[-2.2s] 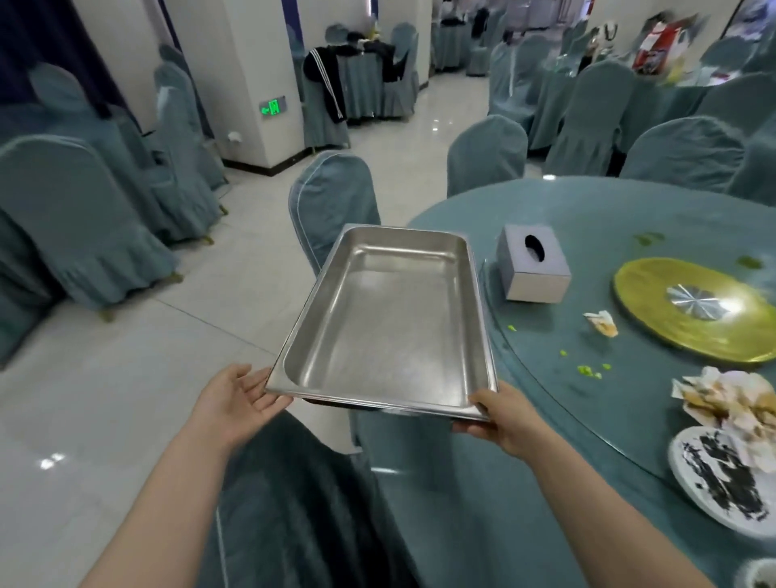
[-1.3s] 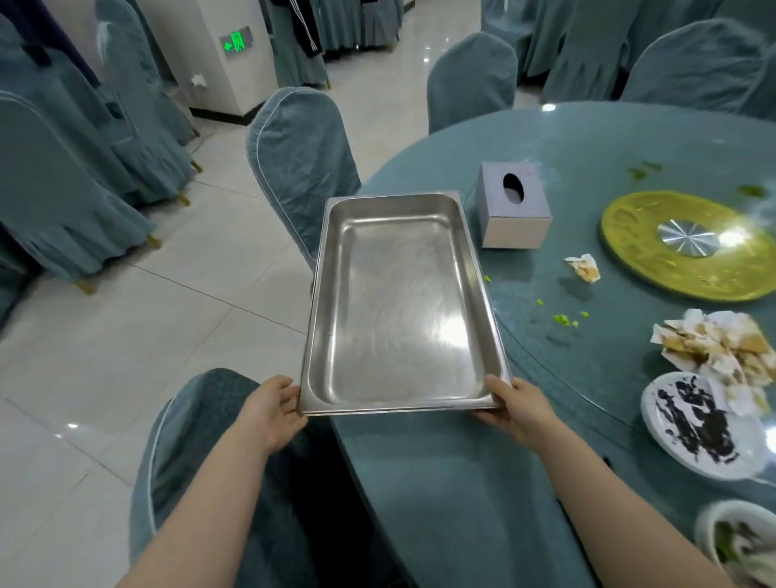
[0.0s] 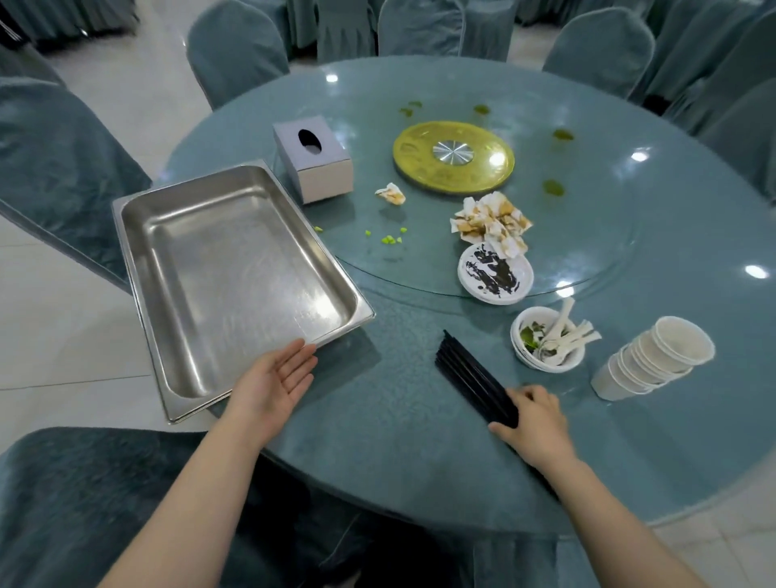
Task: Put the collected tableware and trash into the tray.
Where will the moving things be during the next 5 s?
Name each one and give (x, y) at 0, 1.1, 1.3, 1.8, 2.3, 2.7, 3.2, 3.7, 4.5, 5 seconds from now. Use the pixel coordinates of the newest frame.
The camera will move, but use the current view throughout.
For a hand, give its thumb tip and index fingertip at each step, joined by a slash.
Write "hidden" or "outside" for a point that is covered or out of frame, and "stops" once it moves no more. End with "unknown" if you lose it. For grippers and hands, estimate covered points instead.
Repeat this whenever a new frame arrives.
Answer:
bundle of black chopsticks: (495, 402) (497, 428) (491, 424) (395, 352) (296, 312) (282, 269) (304, 273) stops
white bowl with spoons and leftovers: (547, 339) (547, 339) (547, 339) (547, 339) (547, 339) (547, 339) (547, 339) (547, 339) (543, 342) (406, 289)
left hand: (289, 352)/(305, 339) (319, 351)/(334, 345) (315, 342)/(330, 334) (387, 383)/(388, 326) (256, 318)/(267, 307) (236, 318)/(225, 271) (246, 325)/(237, 286) (311, 312)/(308, 275) (425, 330)/(426, 304) (347, 310)/(347, 286)
right hand: (488, 423)/(504, 386) (496, 437)/(498, 417) (481, 431)/(488, 410) (400, 358)/(398, 340) (330, 304)/(328, 297) (301, 287)/(302, 281) (311, 294)/(320, 258) (375, 310)/(374, 296) (547, 366)/(547, 353) (429, 302)/(420, 286)

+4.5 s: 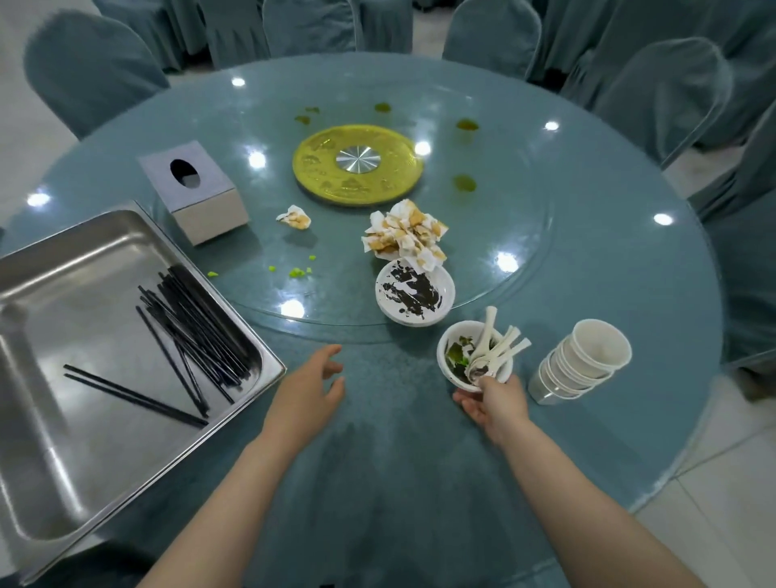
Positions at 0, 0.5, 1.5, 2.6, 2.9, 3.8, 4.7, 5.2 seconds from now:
white bowl with spoons and leftovers: (474, 355) (314, 334) (108, 447) (106, 433) stops
white plate with dark sauce: (415, 291) (415, 291) (415, 291) (415, 291) (414, 291) (296, 295) (23, 356) (50, 338)
stack of white cups: (577, 364) (577, 364) (577, 364) (577, 364) (578, 365) (407, 272) (117, 292) (112, 329)
left hand: (340, 379)/(339, 346) (239, 381)/(236, 350) (65, 472)/(66, 451) (381, 314)/(357, 303) (403, 303)/(392, 311) (267, 325)/(264, 308) outside (32, 360)/(23, 362)
right hand: (480, 384)/(479, 368) (337, 349)/(323, 333) (147, 408)/(151, 395) (533, 421)/(558, 424) (540, 392)/(580, 362) (386, 303)/(404, 270) (101, 319)/(120, 286) (87, 326)/(109, 329)

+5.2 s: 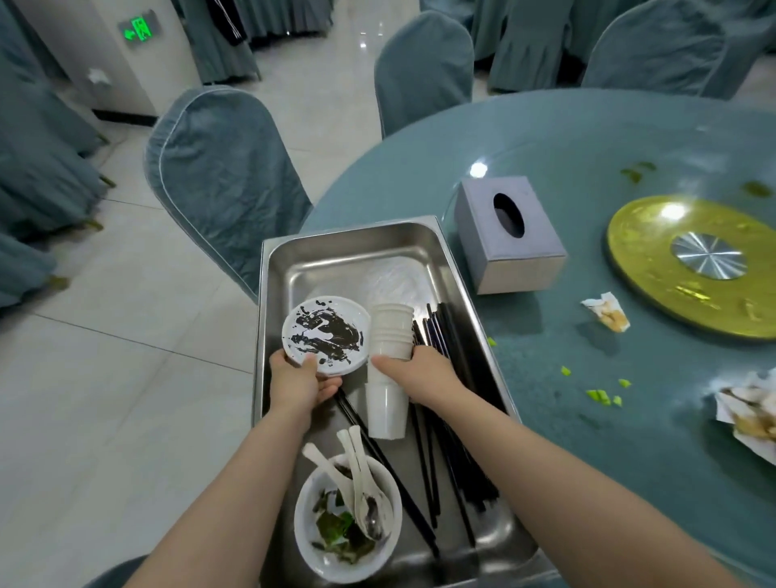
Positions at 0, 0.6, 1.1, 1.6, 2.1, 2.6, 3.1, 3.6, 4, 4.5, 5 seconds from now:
pile of stained napkins: (751, 412) (751, 412) (751, 412) outside outside outside (681, 402) (642, 388) (627, 343) (477, 390) (467, 475)
small crumpled stained napkin: (606, 312) (606, 312) (606, 312) (606, 312) (606, 310) (612, 346) (552, 350) (482, 347) (427, 373) (450, 468) hidden
left hand: (310, 354)/(300, 347) (327, 372)/(333, 368) (480, 392)/(498, 385) (614, 385)/(635, 380) (630, 355)/(638, 328) (646, 356)/(634, 350) (583, 362)/(574, 350) (497, 361)/(500, 348) (436, 384)/(439, 370) (433, 470)/(437, 449) (428, 450)/(445, 458)
right hand: (373, 358)/(383, 363) (453, 385)/(456, 377) (704, 474)/(709, 454) (737, 430)/(771, 390) (768, 462)/(771, 430) outside (665, 432)/(675, 405) (645, 410)/(638, 378) (616, 361)/(629, 344) (464, 403)/(475, 401) (447, 483)/(457, 403)

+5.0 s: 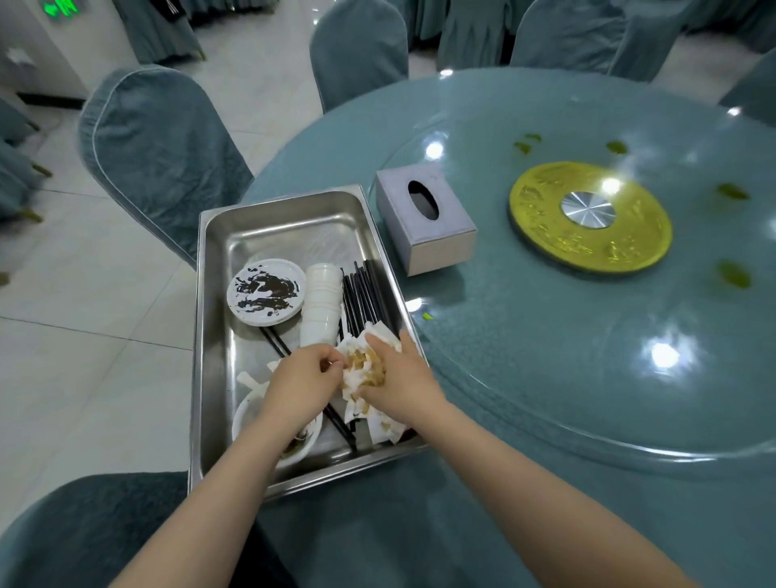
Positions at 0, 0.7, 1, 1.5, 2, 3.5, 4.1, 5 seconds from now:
pile of stained napkins: (370, 378) (391, 368) stops
lavender tissue box: (424, 217) (424, 217) (424, 217) (427, 210) (448, 235) (631, 369) (642, 371) (690, 377)
glass turntable with yellow center: (588, 210) (588, 210) (588, 210) (588, 210) (592, 208) (609, 209) stops
small green food scrap: (427, 316) (427, 309) (404, 290) hidden hidden hidden hidden hidden
left hand: (337, 361)/(351, 365) (354, 331)/(367, 330) (350, 323)/(360, 314) (364, 314)/(373, 302) (400, 308)/(416, 296) (607, 380)/(563, 294) (615, 383)/(576, 313) (633, 382)/(587, 304)
right hand: (358, 389)/(368, 330) (431, 315)/(423, 308) (405, 290)/(401, 287) (415, 246)/(423, 215) (430, 271)/(441, 243) (605, 356)/(598, 337) (619, 359)/(611, 341) (663, 364)/(659, 364)

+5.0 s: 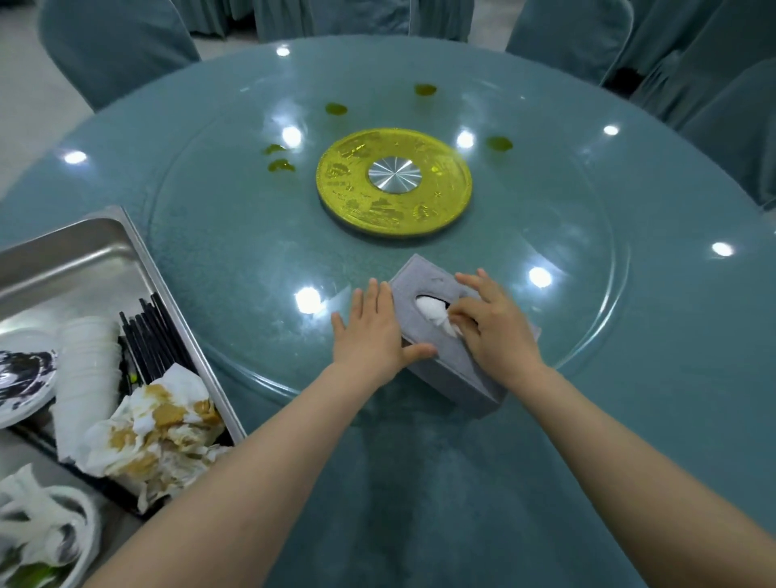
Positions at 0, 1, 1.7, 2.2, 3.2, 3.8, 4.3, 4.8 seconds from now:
lavender tissue box: (455, 333) (597, 179) stops
white tissue: (436, 313) (510, 280) (415, 334) (456, 334) (424, 321) (386, 315) (334, 324) (242, 269)
white tissue: hidden hidden (482, 332) hidden hidden hidden (425, 320) (397, 328)
left hand: (434, 345)/(382, 278) (349, 351)/(324, 300) (372, 388)/(351, 329) (429, 384)/(422, 346) (400, 344)/(415, 332) (385, 319)/(383, 311) (313, 332)/(326, 308) (219, 278)/(238, 263)
right hand: (456, 319)/(454, 319) (559, 300)/(552, 299) (441, 344)/(449, 347) (498, 336)/(499, 340) (432, 326)/(454, 306) (442, 320)/(431, 324) (462, 331)/(460, 337) (415, 324)/(418, 313)

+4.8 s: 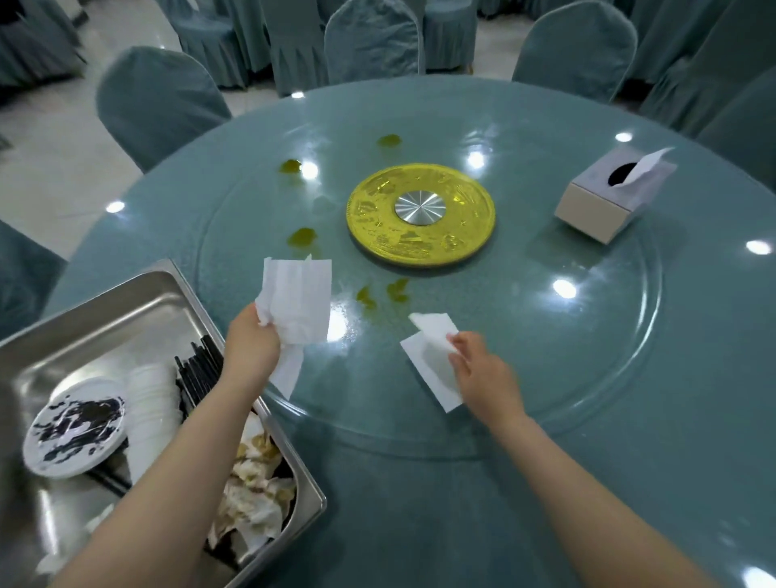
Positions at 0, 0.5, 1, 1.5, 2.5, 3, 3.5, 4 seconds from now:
white tissue: (293, 313) (324, 336) (326, 289) (312, 264) (363, 303) (354, 314) (384, 343) (324, 281)
white tissue: (436, 359) (451, 355) (507, 333) (477, 272) (459, 294) (444, 326) (487, 332) (484, 286)
left hand: (273, 322)/(290, 308) (318, 362)/(340, 323) (290, 312)/(311, 272) (304, 276)/(312, 242) (348, 313)/(360, 280) (352, 330)/(361, 309) (365, 352)/(389, 342) (300, 300)/(323, 277)
right hand: (454, 354)/(455, 343) (423, 393)/(434, 354) (476, 351)/(501, 326) (451, 291)/(471, 269) (436, 323)/(451, 294) (434, 358)/(435, 327) (484, 358)/(476, 332) (455, 308)/(479, 286)

